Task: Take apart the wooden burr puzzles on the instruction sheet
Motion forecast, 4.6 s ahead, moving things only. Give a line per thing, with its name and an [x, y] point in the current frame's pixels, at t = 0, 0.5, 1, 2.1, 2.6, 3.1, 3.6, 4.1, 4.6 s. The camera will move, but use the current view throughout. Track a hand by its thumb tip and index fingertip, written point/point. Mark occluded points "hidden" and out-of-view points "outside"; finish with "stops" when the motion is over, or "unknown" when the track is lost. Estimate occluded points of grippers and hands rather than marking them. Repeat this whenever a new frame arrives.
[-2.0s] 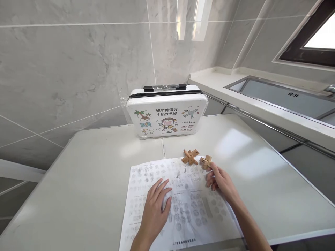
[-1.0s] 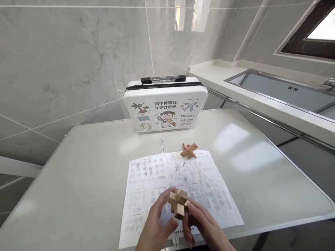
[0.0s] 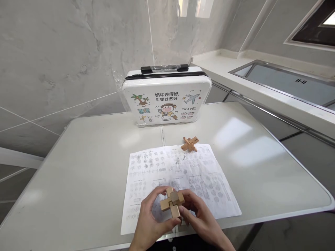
light wooden burr puzzle: [173, 202] [172, 200] [171, 191] [162, 188] [162, 189] [163, 189] [153, 180] [136, 161] [137, 160]
left hand: [181, 218]/[172, 191] [179, 215]/[171, 191] [165, 196]/[160, 179] [150, 195]/[147, 199] [158, 202]/[156, 202] [170, 198]/[163, 175] [160, 185]/[153, 167] [143, 162]/[134, 152] [145, 163]/[136, 150]
right hand: [177, 204]/[174, 203] [179, 201]/[176, 200] [181, 195]/[177, 192] [174, 192]/[176, 194] [172, 195]/[173, 192] [192, 191]/[190, 194] stops

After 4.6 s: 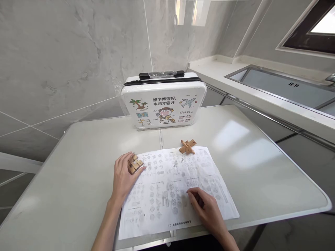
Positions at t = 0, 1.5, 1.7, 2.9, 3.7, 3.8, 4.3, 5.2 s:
brown wooden cross puzzle: [187, 147] [180, 153] [176, 162] [168, 171] stops
left hand: [144, 166]/[135, 154] [165, 162]/[163, 158] [161, 168]/[164, 153] [176, 183]/[168, 157] [180, 187]/[169, 156] [180, 185]/[169, 157] [181, 189]/[170, 157] [178, 184]/[172, 161]
right hand: [189, 194]/[187, 197] [184, 156]/[183, 166] [183, 168]/[183, 179] [174, 168]/[179, 175] [174, 165]/[179, 174] [174, 165]/[178, 174] [175, 165]/[178, 173] [176, 163]/[180, 172]

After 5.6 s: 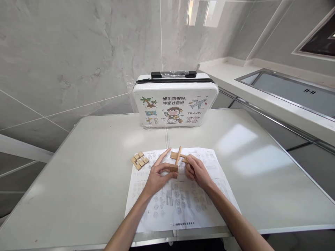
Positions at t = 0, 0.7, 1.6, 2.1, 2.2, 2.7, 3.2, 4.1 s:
brown wooden cross puzzle: [178, 157] [178, 160] [176, 168] [178, 171] [179, 171] [185, 167] [174, 179] [165, 169]
brown notched wooden slat: [172, 169] [167, 164] hidden hidden hidden [165, 169] [165, 169] [159, 169]
brown slotted wooden slat: hidden hidden hidden [176, 173] [174, 172] [150, 170] [157, 169] [154, 172]
left hand: [178, 173]/[178, 171] [170, 163]/[168, 162] [184, 188]/[171, 153] [182, 186]/[172, 155] [183, 188]/[173, 156] [155, 181]/[152, 156] [161, 181]/[166, 161] [165, 175]/[167, 159]
right hand: [187, 156]/[191, 167] [187, 158]/[192, 169] [183, 164]/[189, 173] [184, 164]/[193, 174] [185, 165]/[194, 174] [195, 165]/[200, 178] [177, 170]/[177, 174] [177, 177]/[174, 167]

